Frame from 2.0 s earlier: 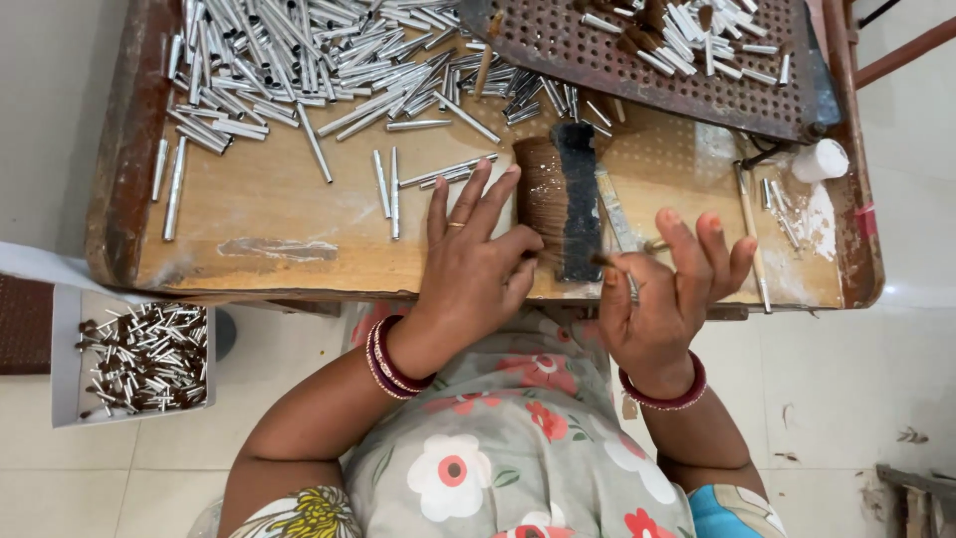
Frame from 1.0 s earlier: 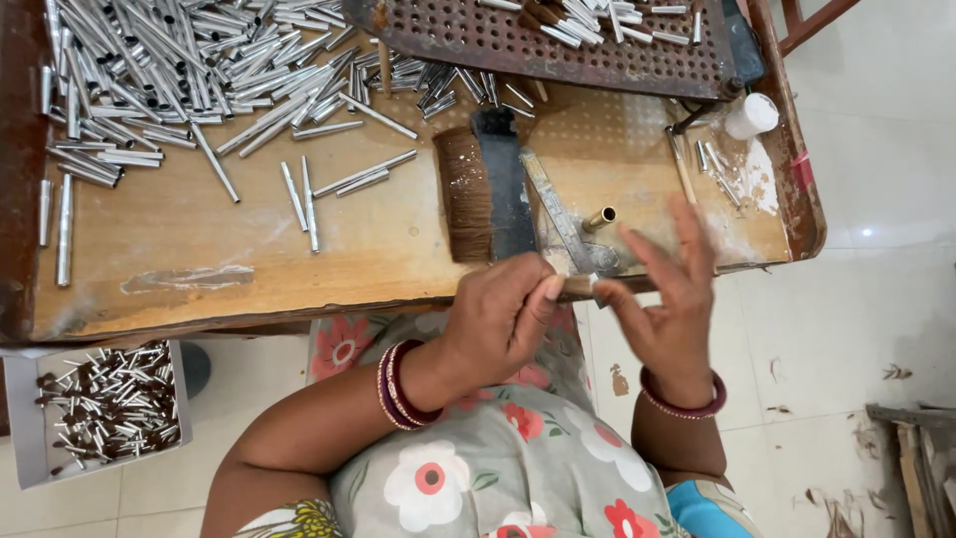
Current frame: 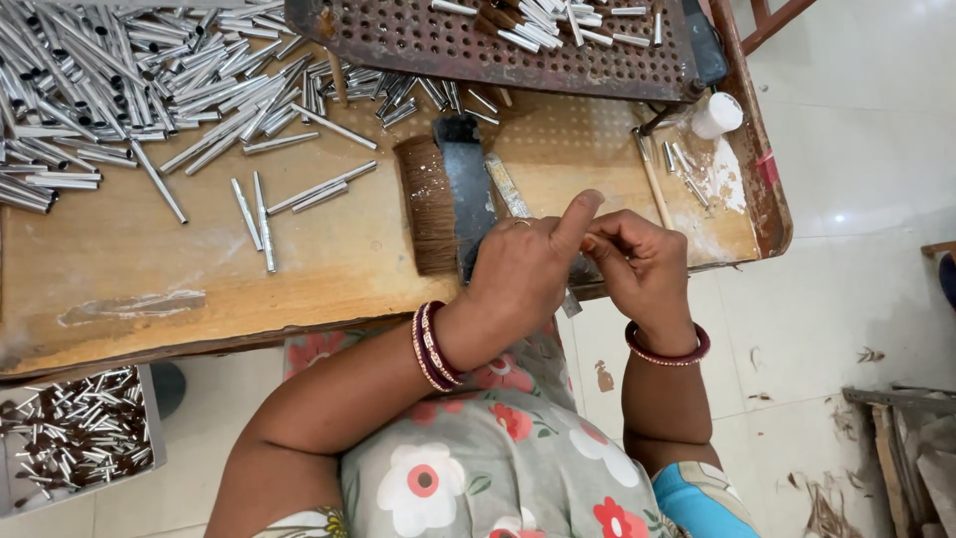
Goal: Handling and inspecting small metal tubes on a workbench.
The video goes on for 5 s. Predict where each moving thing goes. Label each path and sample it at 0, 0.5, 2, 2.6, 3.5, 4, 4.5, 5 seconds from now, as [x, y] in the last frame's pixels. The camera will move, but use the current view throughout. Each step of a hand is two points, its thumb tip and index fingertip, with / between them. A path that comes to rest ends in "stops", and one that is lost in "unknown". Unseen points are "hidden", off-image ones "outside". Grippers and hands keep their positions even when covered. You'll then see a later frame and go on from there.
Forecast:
small tuft of brown bristles: [587, 244] [588, 227] [583, 224] [589, 275] [569, 282] [591, 272] [581, 292] [567, 301]
short silver ferrule: hidden hidden hidden hidden hidden hidden [567, 326] [548, 301]
thin silver tube: [281, 142] [281, 142] [281, 142] [281, 142] [281, 142] [411, 235] [527, 317] [534, 301]
left hand: [560, 256]/[588, 192] [460, 205]/[427, 165] [430, 226]/[407, 208] [555, 272]/[559, 252] [481, 247]/[489, 226] [294, 145]/[291, 122] [557, 328]/[560, 322] [515, 307]/[530, 286]
right hand: [588, 237]/[587, 234] [588, 250]/[638, 191] [578, 220]/[591, 208] [630, 271]/[618, 265] [588, 283]/[594, 271] [611, 271]/[615, 257] [606, 295]/[600, 280] [589, 300]/[577, 290]

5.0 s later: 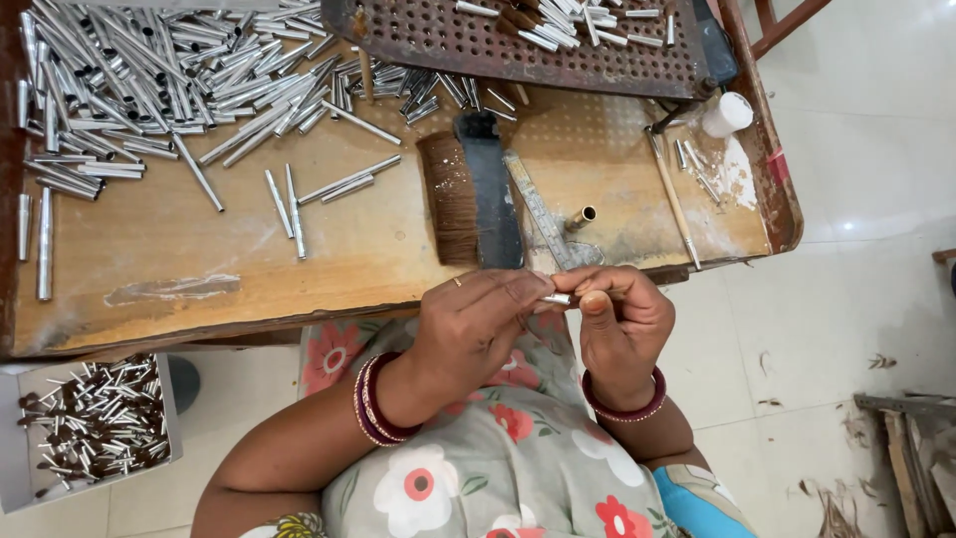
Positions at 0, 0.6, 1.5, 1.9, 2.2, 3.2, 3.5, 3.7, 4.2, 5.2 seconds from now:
wooden rod with metal tip: [674, 199] [674, 199] [674, 199] [674, 199] [674, 199] [543, 292] [586, 232] [685, 199] stops
small tuft of brown bristles: [575, 300] hidden hidden hidden hidden [460, 238] [462, 241] [509, 273] [523, 281] [549, 297]
short silver ferrule: [557, 299] [554, 305] [552, 310] [583, 308] [533, 273] [482, 254] [488, 255] [522, 282] [552, 319] [566, 321]
thin silver tube: [544, 297] [538, 305] [530, 313] [515, 283] [352, 181] stops
left hand: [525, 304]/[540, 284] [530, 314]/[540, 293] [538, 321]/[539, 299] [490, 284]/[503, 264] [528, 288]/[531, 271] [479, 259]/[482, 253] [492, 267]/[487, 262] [528, 293]/[522, 282] [525, 304]/[535, 288] [549, 326]/[544, 313]
right hand: [597, 299]/[585, 290] [553, 319]/[573, 294] [579, 390]/[578, 288] [599, 314]/[600, 294] [533, 298]/[550, 287] [559, 301]/[577, 293] [603, 263]/[609, 251] [577, 278]/[590, 248] [550, 331]/[557, 312] [554, 347]/[567, 328]

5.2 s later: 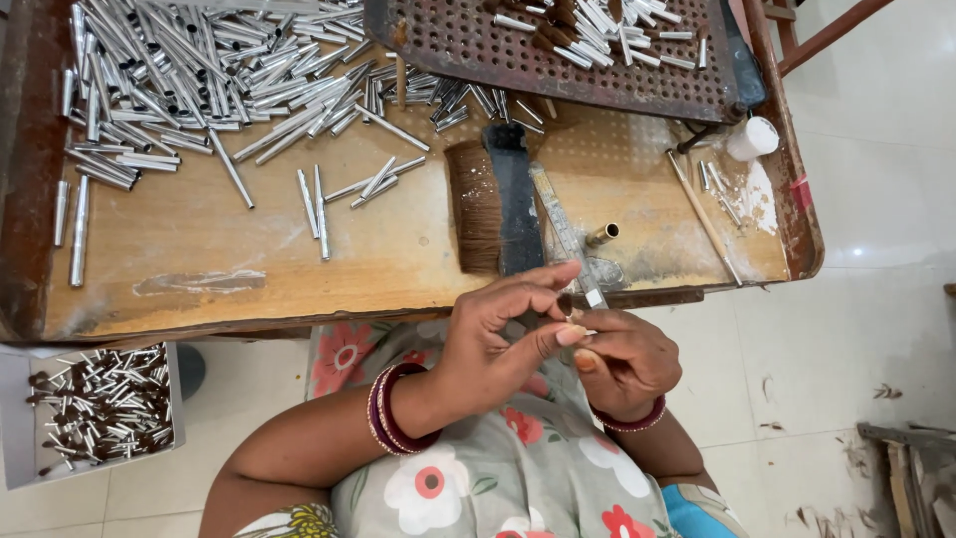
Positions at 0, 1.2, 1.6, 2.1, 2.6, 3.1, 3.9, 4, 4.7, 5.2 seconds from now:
small tuft of brown bristles: [566, 303] [584, 316] [561, 240] hidden hidden hidden hidden hidden hidden hidden
small tuft of brown bristles: hidden hidden hidden hidden hidden [496, 278] [533, 262] [535, 281] [626, 238] [624, 246]
short silver ferrule: [583, 327] [594, 336] [571, 256] hidden hidden hidden hidden hidden hidden hidden
left hand: [566, 332]/[561, 318] [589, 341]/[584, 332] [552, 269]/[549, 225] [486, 298]/[496, 199] [479, 289]/[450, 185] [436, 266]/[391, 210] [481, 281]/[476, 267] [498, 286]/[481, 252] [547, 225]/[536, 223] [594, 256]/[630, 176]
right hand: [568, 353]/[583, 335] [601, 350]/[614, 348] [572, 264]/[579, 258] [573, 230]/[580, 205] [628, 290]/[585, 199] [501, 274]/[500, 266] [545, 266]/[552, 255] [553, 289]/[558, 276] [643, 237]/[642, 235] [626, 234]/[625, 234]

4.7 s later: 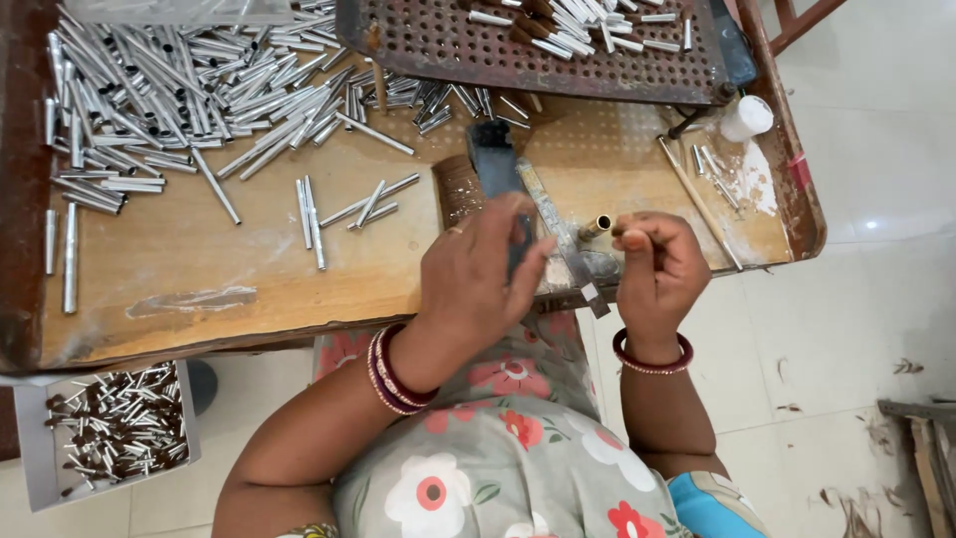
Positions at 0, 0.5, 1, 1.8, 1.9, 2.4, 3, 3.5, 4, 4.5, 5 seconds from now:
brass cylindrical mould: [595, 229] [595, 229] [595, 229] [618, 238] [620, 236] [600, 228] [592, 233] stops
small tuft of brown bristles: [617, 232] [615, 239] [612, 224] [609, 228] [613, 226] [609, 219] [619, 258] [605, 302] [597, 300] [592, 282] [583, 315]
short silver ferrule: [373, 215] [373, 215] [373, 215] [373, 215] [373, 215] [373, 215] [373, 215] [373, 215] [373, 215] [468, 225] [565, 314]
thin silver tube: [369, 203] [369, 203] [369, 203] [369, 203] [369, 203] [369, 203] [369, 203] [369, 203] [369, 203] [450, 253] [548, 314]
left hand: [535, 223]/[523, 221] [587, 251]/[619, 169] [519, 236]/[498, 197] [429, 231]/[428, 230] [430, 225]/[426, 226] [433, 232]/[427, 231] [555, 275]/[550, 230] [580, 294]/[571, 306] [493, 255]/[493, 249] [452, 248]/[459, 214] [527, 317]/[547, 297]
right hand: [633, 230]/[633, 228] [618, 227]/[617, 227] [607, 256]/[668, 193] [581, 238]/[604, 226] [582, 235]/[605, 221] [589, 231]/[610, 210] [658, 256]/[648, 250] [612, 324]/[609, 275] [617, 303]/[620, 294] [609, 284]/[611, 274] [609, 311]/[590, 300]

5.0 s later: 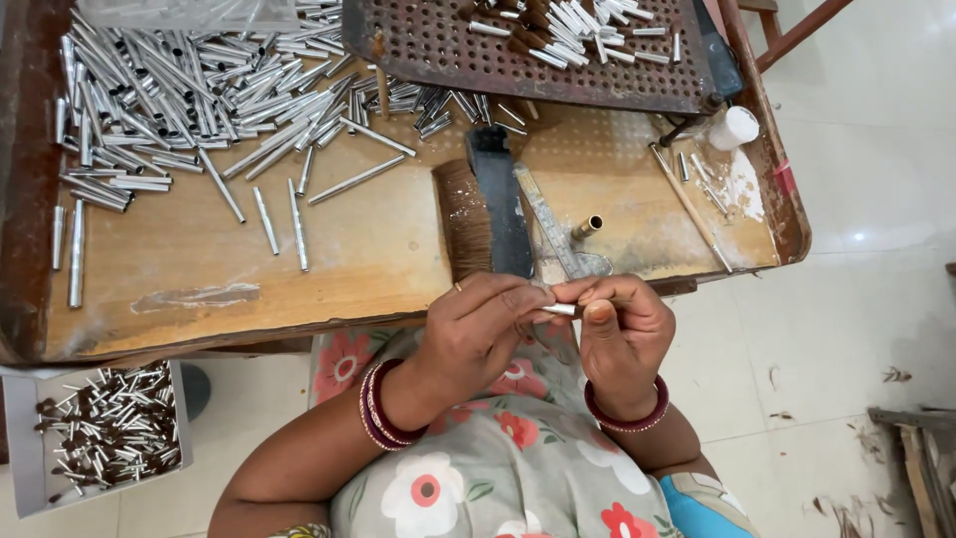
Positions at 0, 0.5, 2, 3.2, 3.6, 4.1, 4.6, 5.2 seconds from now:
wooden rod with metal tip: [690, 206] [690, 206] [690, 206] [537, 284] [656, 192] stops
small tuft of brown bristles: [580, 311] hidden hidden [458, 246] hidden hidden hidden [554, 309]
short silver ferrule: [560, 308] [552, 310] [532, 272] [479, 262] [535, 306] [544, 326] [538, 332] [556, 321]
thin silver tube: [542, 306] [534, 309] [422, 175] stops
left hand: [524, 313]/[543, 293] [527, 312]/[537, 295] [526, 284]/[527, 271] [480, 264]/[481, 261] [540, 320]/[546, 299] [525, 309]/[535, 305] [520, 296]/[523, 310] [553, 327]/[547, 326]
right hand: [604, 306]/[586, 297] [559, 320]/[576, 297] [564, 278]/[574, 257] [562, 288]/[575, 279] [558, 330]/[567, 295] [549, 338]/[558, 321] [545, 342]/[561, 329] [547, 357]/[557, 355]

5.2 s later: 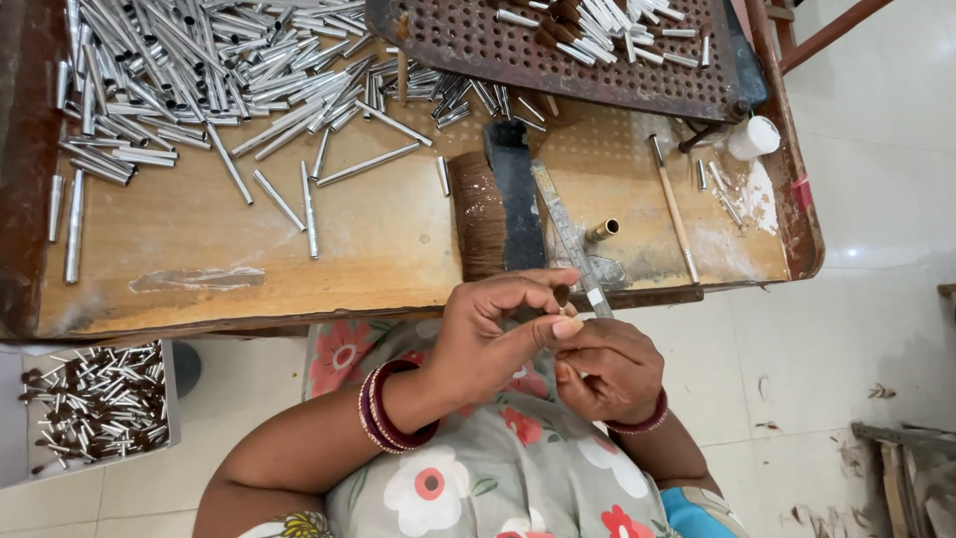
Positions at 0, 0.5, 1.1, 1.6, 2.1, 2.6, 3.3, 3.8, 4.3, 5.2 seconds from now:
small tuft of brown bristles: [568, 308] [614, 310] [598, 320] [617, 219] [616, 205] [614, 184] hidden hidden hidden hidden
short silver ferrule: [574, 320] [621, 323] [607, 335] [631, 242] [630, 229] [630, 209] outside hidden hidden hidden
left hand: [568, 325]/[561, 324] [564, 390]/[548, 363] [559, 380]/[545, 345] [571, 479]/[595, 385] [379, 371]/[392, 314] [283, 413]/[277, 363] unknown
right hand: [557, 356]/[566, 355] [629, 331]/[632, 323] [620, 350]/[614, 332] [638, 255]/[648, 242] [636, 246]/[644, 231] [638, 226]/[649, 210] outside [541, 263]/[545, 237] [490, 298]/[496, 284] [525, 277]/[533, 270]

